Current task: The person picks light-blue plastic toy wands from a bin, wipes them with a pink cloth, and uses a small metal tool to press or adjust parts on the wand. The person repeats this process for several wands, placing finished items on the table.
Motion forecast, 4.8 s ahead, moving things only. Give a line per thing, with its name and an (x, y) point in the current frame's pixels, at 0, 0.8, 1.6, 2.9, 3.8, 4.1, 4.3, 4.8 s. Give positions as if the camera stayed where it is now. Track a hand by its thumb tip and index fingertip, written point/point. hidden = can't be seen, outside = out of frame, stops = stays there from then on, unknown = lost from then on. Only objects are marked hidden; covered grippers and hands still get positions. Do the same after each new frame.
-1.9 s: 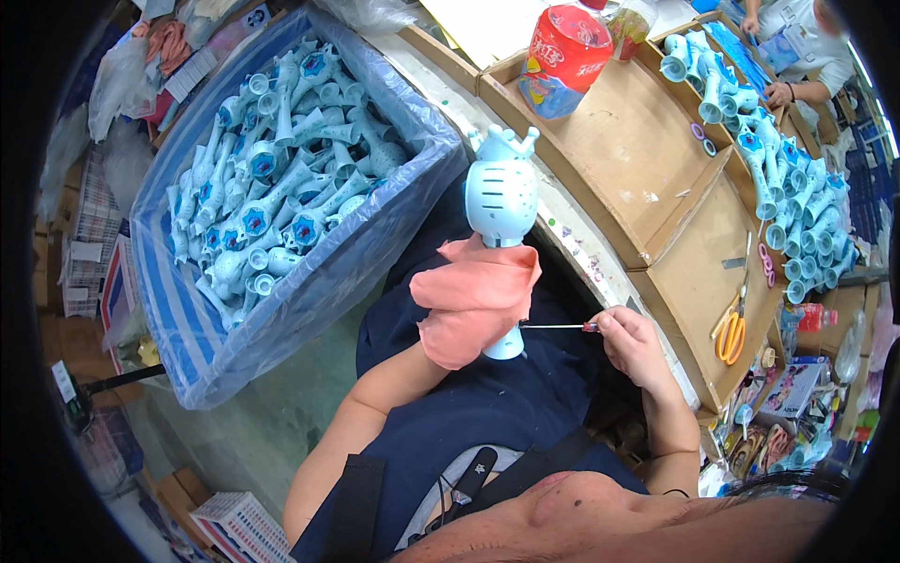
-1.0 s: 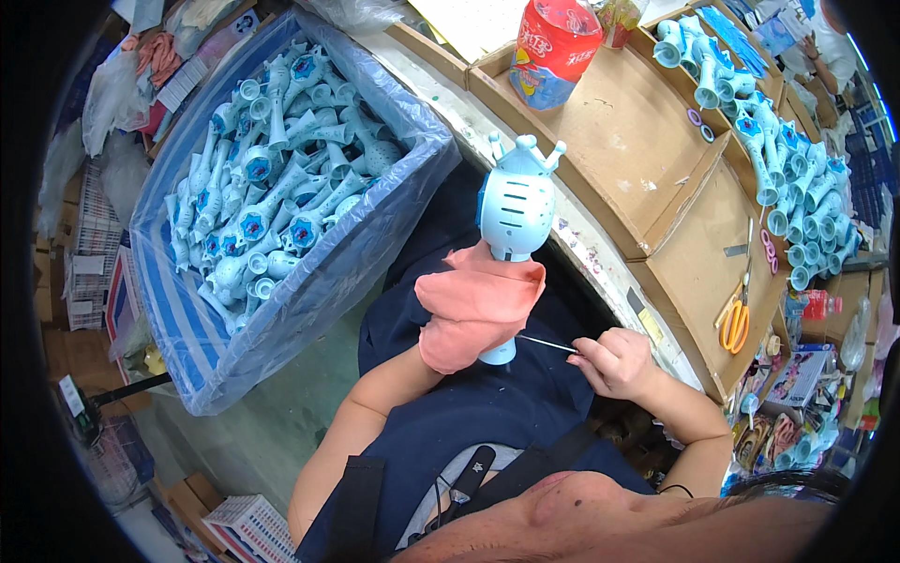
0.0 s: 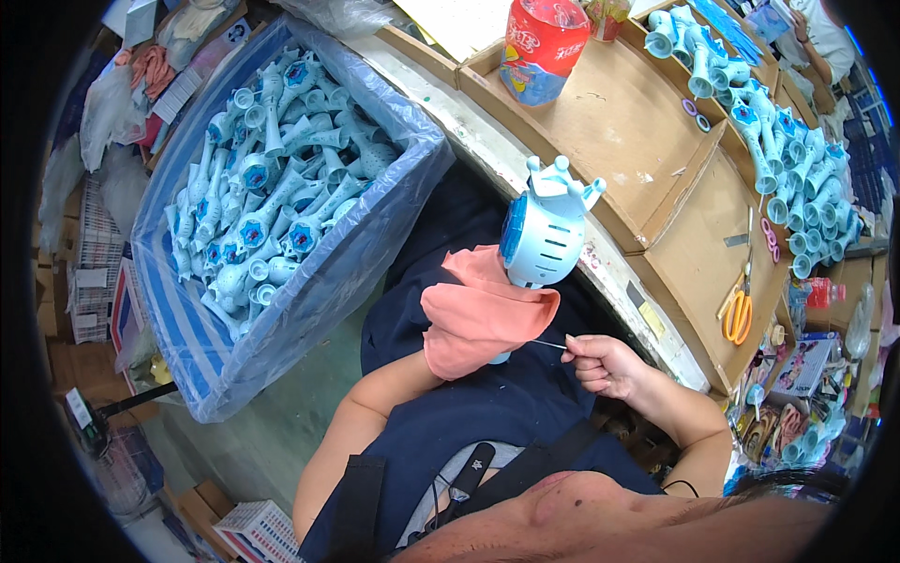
light-blue toy wand: (534, 267) (483, 228) (511, 276) (522, 307) (747, 103) (751, 94) (743, 81) hidden
pink cloth: (482, 312) (459, 293) (453, 288) (447, 297) (458, 268) (465, 302) (456, 277) (423, 272)
small metal tool with red handle: (560, 346) (689, 275) (689, 275) (689, 275) (689, 275) (689, 275) (689, 275) hidden
left hand: (535, 295)/(534, 277) (491, 238)/(503, 259) (467, 214)/(522, 207) (510, 294)/(517, 258) (453, 206)/(502, 232) (502, 271)/(519, 296) (518, 282)/(512, 277) (478, 258)/(471, 253)
right hand: (568, 336)/(571, 359) (656, 296)/(661, 286) (519, 308)/(500, 312) (493, 333)/(489, 308) (744, 144)/(730, 149) (736, 92)/(737, 97) (693, 64)/(715, 63) (532, 69)/(562, 22)

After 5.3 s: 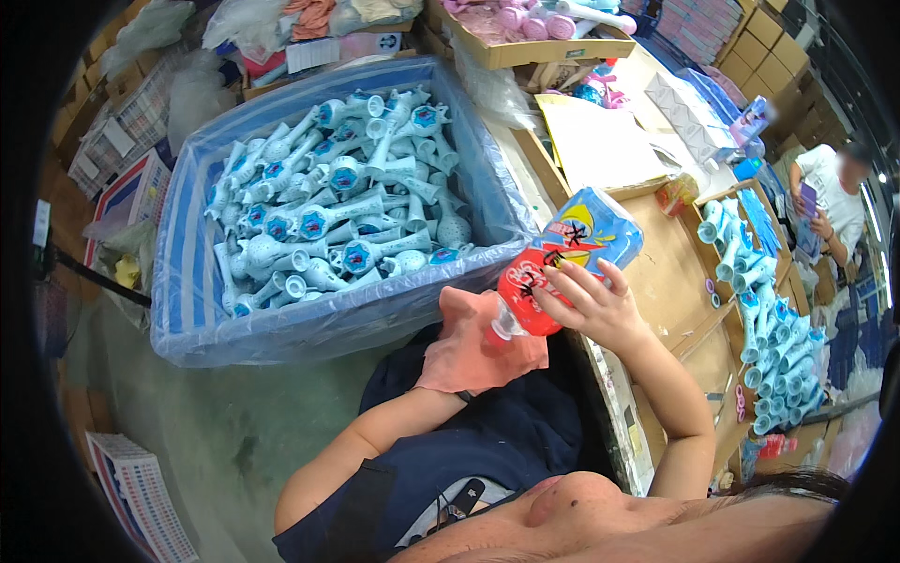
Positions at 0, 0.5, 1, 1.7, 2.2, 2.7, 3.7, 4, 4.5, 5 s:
pink cloth: (475, 345) (481, 321) (341, 186) (321, 217) (326, 217) (325, 214) (437, 273) (469, 298) (516, 298) (461, 297)
plastic bottle with red label: (565, 267) (615, 267) (651, 190) (641, 206) stops
light-blue toy wand: hidden hidden hidden hidden hidden (407, 120) (481, 287) (492, 338) (490, 350) (495, 320)
left hand: (532, 335)/(525, 310) (528, 300)/(555, 299) (285, 162)/(364, 149) (281, 185)/(338, 175) (326, 181)/(362, 190) (333, 173)/(363, 196) (444, 226)/(463, 219) (494, 262)/(528, 303) (458, 270)/(500, 267) (491, 258)/(518, 262)
right hand: (564, 293)/(540, 288) (612, 283)/(626, 240) (633, 189)/(667, 180) (421, 217)/(410, 193) (384, 196)/(390, 192) (421, 133)/(413, 146) (462, 337)/(483, 327) (461, 390)/(466, 378) (467, 413)/(470, 403) (479, 363)/(498, 353)

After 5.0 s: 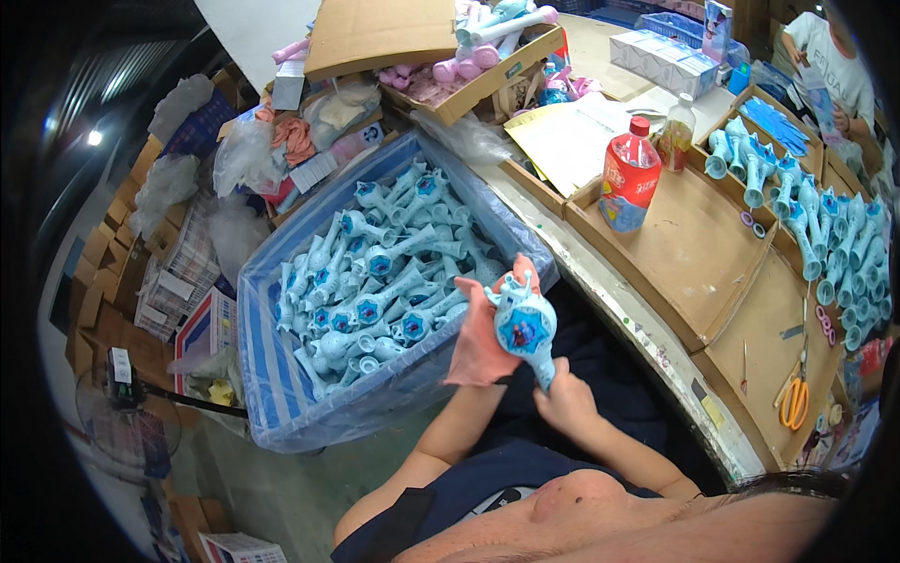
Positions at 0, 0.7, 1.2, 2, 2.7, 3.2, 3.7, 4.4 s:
pink cloth: (485, 331) (503, 326) (520, 332) (523, 345) (535, 360) (521, 355) (523, 348) (500, 339)
light-blue toy wand: (532, 341) (559, 362) (565, 386) (566, 393) (585, 384) (567, 379) (554, 400) (559, 380)
left hand: (494, 290)/(529, 282) (515, 289)/(555, 309) (546, 309)/(559, 304) (564, 345)/(565, 333) (558, 363)/(556, 349) (542, 318)/(551, 332) (520, 315)/(554, 326) (481, 283)/(568, 321)
right hand: (537, 384)/(552, 369) (561, 410)/(575, 394) (571, 437)/(591, 423) (571, 439)/(590, 426) (583, 399)/(592, 382) (583, 404)/(591, 387) (562, 447)/(556, 422) (569, 419)/(581, 403)

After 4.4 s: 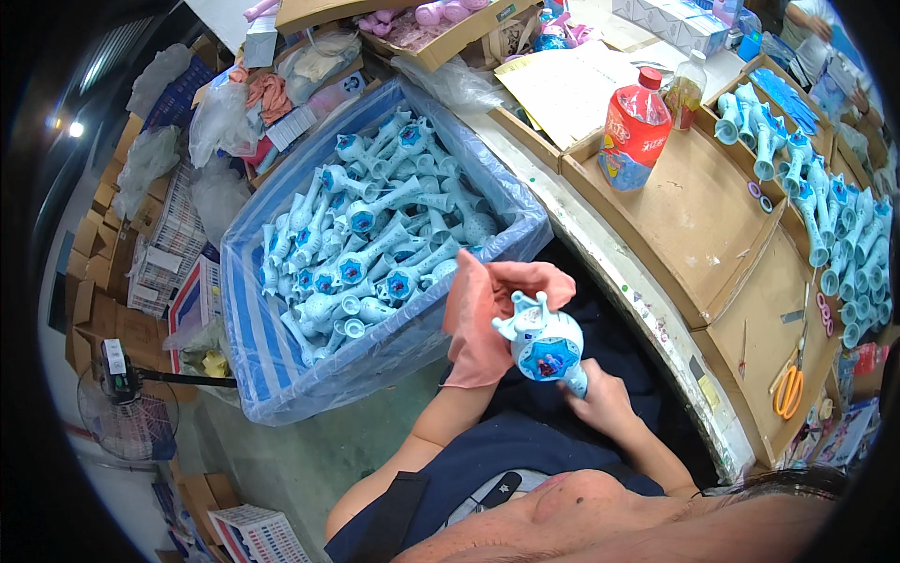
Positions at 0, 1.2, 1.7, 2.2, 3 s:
pink cloth: (487, 312) (510, 344) (520, 364) (539, 379) (535, 380)
light-blue toy wand: (551, 352) (538, 310) (571, 333) (627, 318) (617, 318)
left hand: (465, 248)/(563, 293) (532, 311)/(558, 307) (576, 348)/(573, 335) (601, 391)/(602, 381) (593, 380)/(587, 378)
right hand: (560, 389)/(573, 372) (559, 364)/(533, 382) (611, 314)/(611, 278) (680, 256)/(664, 237) (675, 269)/(641, 249)

